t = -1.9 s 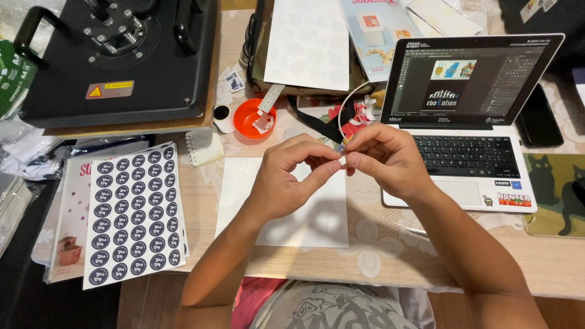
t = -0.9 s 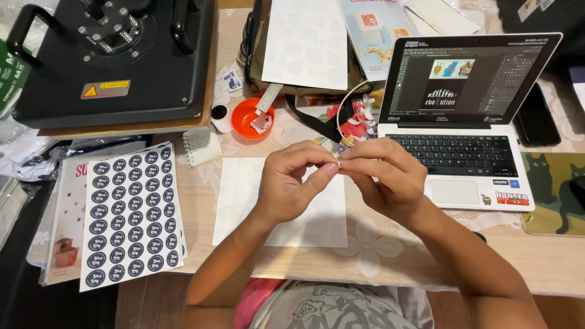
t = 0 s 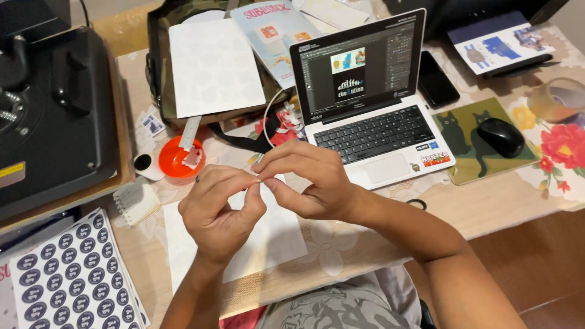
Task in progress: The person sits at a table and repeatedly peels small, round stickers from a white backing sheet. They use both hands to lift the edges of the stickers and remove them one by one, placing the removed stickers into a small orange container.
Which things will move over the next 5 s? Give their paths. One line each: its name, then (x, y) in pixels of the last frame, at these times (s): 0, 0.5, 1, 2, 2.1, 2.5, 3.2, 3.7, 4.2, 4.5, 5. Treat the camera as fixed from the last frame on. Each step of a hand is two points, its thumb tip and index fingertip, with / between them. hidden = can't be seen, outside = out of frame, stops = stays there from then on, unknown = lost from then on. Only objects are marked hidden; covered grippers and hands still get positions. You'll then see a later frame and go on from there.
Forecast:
small white adhesive strip: (259, 177) (269, 164) (303, 121) (280, 147) (280, 153) (293, 185) (272, 162) (266, 173) (267, 181) (267, 184) (266, 191)
left hand: (258, 180)/(260, 181) (254, 177)/(255, 177) (254, 138)/(255, 139) (258, 219)/(248, 179) (257, 220)/(248, 177) (258, 218)/(246, 184) (254, 196)/(260, 188) (260, 191)/(261, 184) (260, 188)/(260, 184) (262, 189)/(263, 185) (257, 195)/(262, 190)
right hand: (265, 179)/(259, 178) (281, 150)/(274, 150) (315, 103)/(306, 107) (281, 134)/(276, 136) (282, 144)/(279, 146) (294, 175)/(291, 189) (273, 152)/(269, 151) (272, 167)/(265, 167) (273, 168)/(264, 175) (272, 181)/(267, 177) (275, 195)/(269, 177)

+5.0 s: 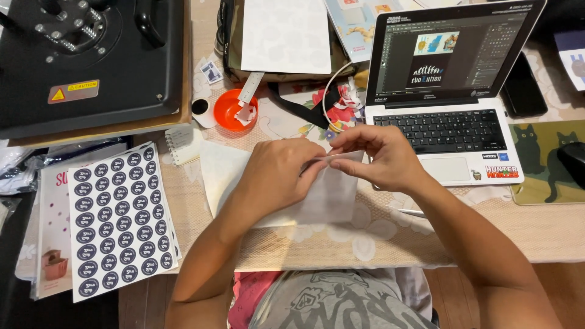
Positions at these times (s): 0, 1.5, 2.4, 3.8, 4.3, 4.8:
white paper sheet: (282, 189) (308, 188) (298, 199) (273, 202) (270, 208) (270, 208)
left hand: (320, 161)/(325, 157) (279, 197)/(284, 200) (233, 211)/(247, 210) (234, 119)/(234, 120) (245, 115)/(240, 112) (243, 109)/(245, 108)
right hand: (333, 166)/(333, 146) (361, 244)/(353, 236) (378, 177)/(375, 185) (327, 164)/(330, 128) (328, 164)/(330, 134) (317, 151)/(317, 128)

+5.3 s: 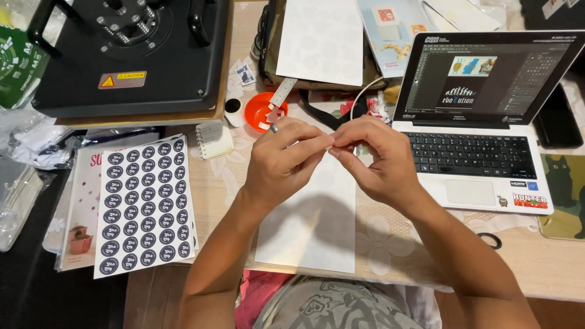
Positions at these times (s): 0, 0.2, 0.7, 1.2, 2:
small white adhesive strip: (330, 146) (329, 148) (337, 165) (332, 163) (435, 162)
left hand: (325, 140)/(334, 144) (327, 145)/(330, 141) (334, 173)/(338, 165) (330, 169)/(336, 168) (365, 133)/(367, 134)
right hand: (331, 147)/(335, 145) (338, 149)/(335, 144) (350, 157)/(335, 158) (345, 160)/(337, 165) (455, 148)/(442, 147)

